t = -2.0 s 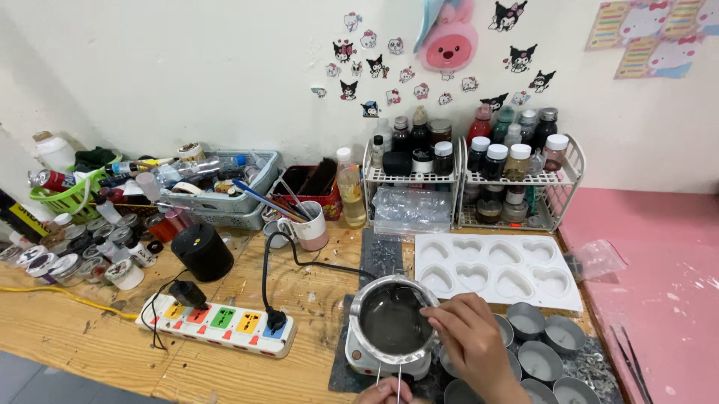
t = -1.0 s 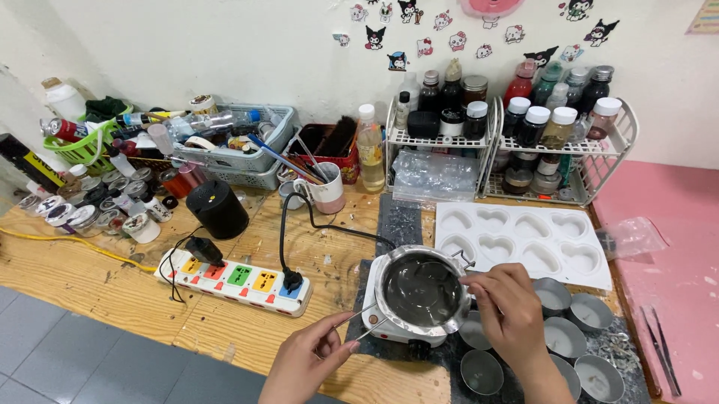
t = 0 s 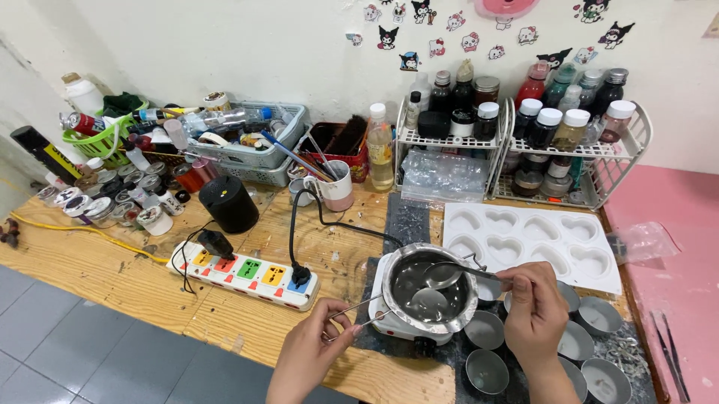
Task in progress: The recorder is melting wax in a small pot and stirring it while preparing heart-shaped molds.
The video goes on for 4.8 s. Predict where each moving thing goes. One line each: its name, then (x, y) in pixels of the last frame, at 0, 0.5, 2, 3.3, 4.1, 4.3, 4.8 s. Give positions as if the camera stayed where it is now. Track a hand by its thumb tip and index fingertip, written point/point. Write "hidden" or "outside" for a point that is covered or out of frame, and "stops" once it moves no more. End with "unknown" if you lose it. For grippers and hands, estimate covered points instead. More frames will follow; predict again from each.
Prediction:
metal spoon: (461, 272) (461, 276) (466, 276) (449, 286) (441, 286) (450, 268) (451, 292)
left hand: (357, 329)/(345, 310) (343, 313)/(347, 307) (364, 302)/(368, 288) (357, 331)/(343, 307) stops
right hand: (517, 272)/(504, 275) (517, 272)/(504, 276) (506, 282)/(497, 281) (479, 294)/(474, 294) (494, 275)/(480, 275) (492, 280)/(484, 279) (486, 275)/(473, 277)

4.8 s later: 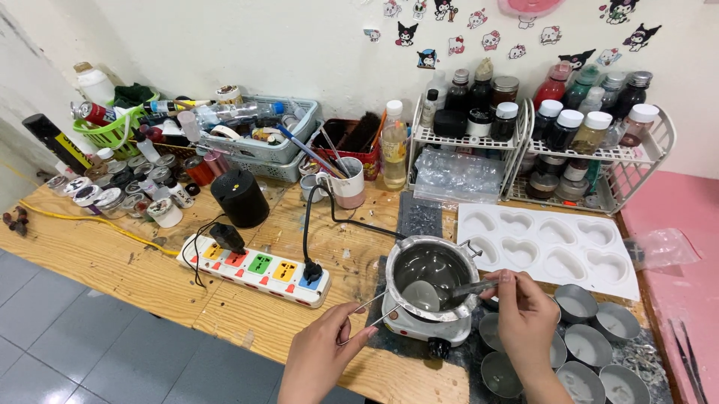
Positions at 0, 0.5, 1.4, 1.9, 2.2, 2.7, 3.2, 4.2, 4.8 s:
metal spoon: (465, 291) (461, 273) (456, 292) (454, 299) (452, 282) (461, 287) (464, 289) (465, 293) (464, 277)
left hand: (372, 332)/(355, 306) (371, 331)/(356, 306) (387, 335)/(369, 317) (393, 341)/(372, 324) (392, 342)/(372, 322) (394, 345)/(375, 328) (394, 345)/(375, 328) (386, 335)/(370, 306) (383, 333)/(368, 304)
right hand: (502, 275)/(488, 276) (493, 282)/(485, 278) (482, 301)/(478, 298) (483, 300)/(475, 302) (473, 301)/(469, 290) (480, 300)/(478, 293) (490, 300)/(484, 297) (488, 288)/(478, 286) (497, 290)/(487, 284)

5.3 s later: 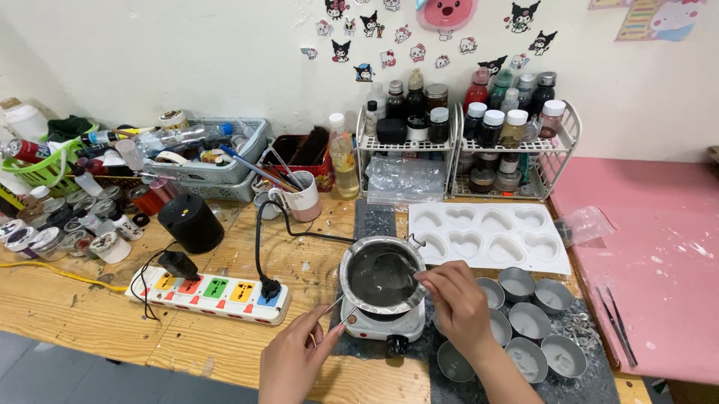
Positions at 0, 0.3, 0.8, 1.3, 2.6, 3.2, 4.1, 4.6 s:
metal spoon: (407, 267) (402, 285) (396, 292) (421, 284) (422, 275) stops
left hand: (341, 331)/(327, 306) (340, 331)/(324, 307) (340, 332)/(325, 307) (340, 333)/(325, 308) (344, 334)/(330, 312) (342, 326)/(312, 296) (531, 289)/(507, 255) (530, 291)/(505, 257)
right hand: (424, 280)/(421, 274) (424, 286)/(421, 286) (419, 291)/(415, 286) (434, 273)/(433, 258) (434, 208)/(440, 206) (443, 249)/(437, 244) (547, 230)/(555, 225) (557, 217)/(553, 212)

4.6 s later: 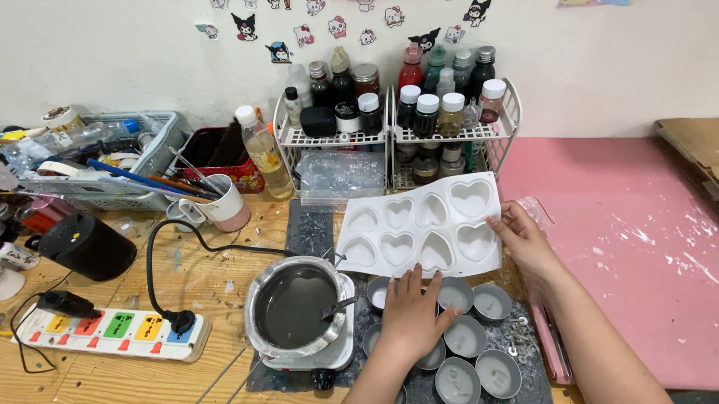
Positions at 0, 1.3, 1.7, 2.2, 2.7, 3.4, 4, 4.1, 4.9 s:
white silicone heart mold: (419, 229) (425, 233) (422, 235) (424, 238) (425, 238) (437, 238) (429, 234) (426, 234) (421, 233)
left hand: (459, 311)/(435, 271) (447, 237)/(444, 234) (445, 239)/(446, 237) (448, 241)/(448, 239) (448, 242)/(449, 243) (451, 255)/(453, 241) (457, 262)/(463, 255) (464, 262)/(467, 254) (472, 252)/(464, 253)
right hand: (490, 220)/(488, 214) (487, 224)/(506, 197) (463, 242)/(459, 227) (467, 240)/(465, 232) (476, 231)/(476, 225) (356, 294)/(352, 286) (491, 245)/(512, 244) (490, 248)/(509, 247) (489, 229)/(491, 228)

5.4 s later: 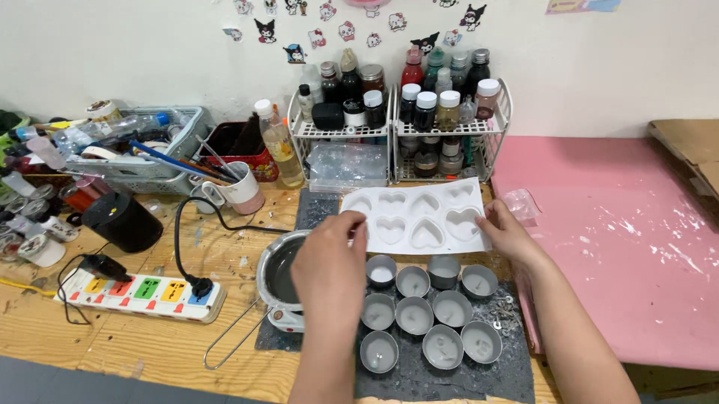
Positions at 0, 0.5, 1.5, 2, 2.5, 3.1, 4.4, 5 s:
left hand: (364, 225)/(359, 218) (388, 272)/(383, 253) (425, 273)/(395, 254) (424, 268)/(395, 253) (421, 254)/(388, 226) (421, 256)/(389, 236) (426, 263)/(396, 248) (424, 264)/(394, 249)
right hand: (476, 219)/(482, 217) (484, 229)/(489, 217) (424, 223)/(425, 218) (395, 232)/(400, 233) (399, 227)/(398, 228) (400, 230)/(399, 228) (425, 182)/(422, 177) (454, 189)/(443, 177)

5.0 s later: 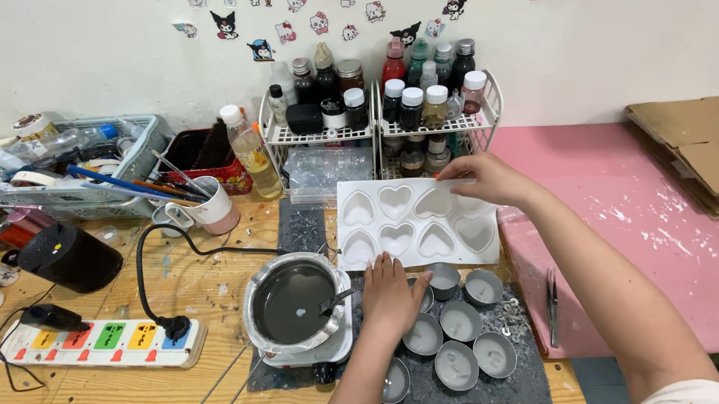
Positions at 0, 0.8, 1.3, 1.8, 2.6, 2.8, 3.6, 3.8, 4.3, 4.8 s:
left hand: (429, 274)/(393, 258) (428, 274)/(392, 259) (428, 274)/(391, 260) (430, 274)/(392, 260) (443, 254)/(422, 224) (444, 250)/(421, 224) (444, 249)/(423, 226) (457, 255)/(428, 229) (413, 393)/(397, 343) (220, 388)/(196, 348)
right hand: (452, 192)/(440, 179) (434, 213)/(435, 214) (432, 214)/(431, 219) (430, 217)/(435, 224) (427, 214)/(434, 223) (427, 213)/(432, 223) (437, 206)/(432, 212) (436, 201)/(431, 210) (318, 254)/(315, 249) (329, 291)/(338, 275)

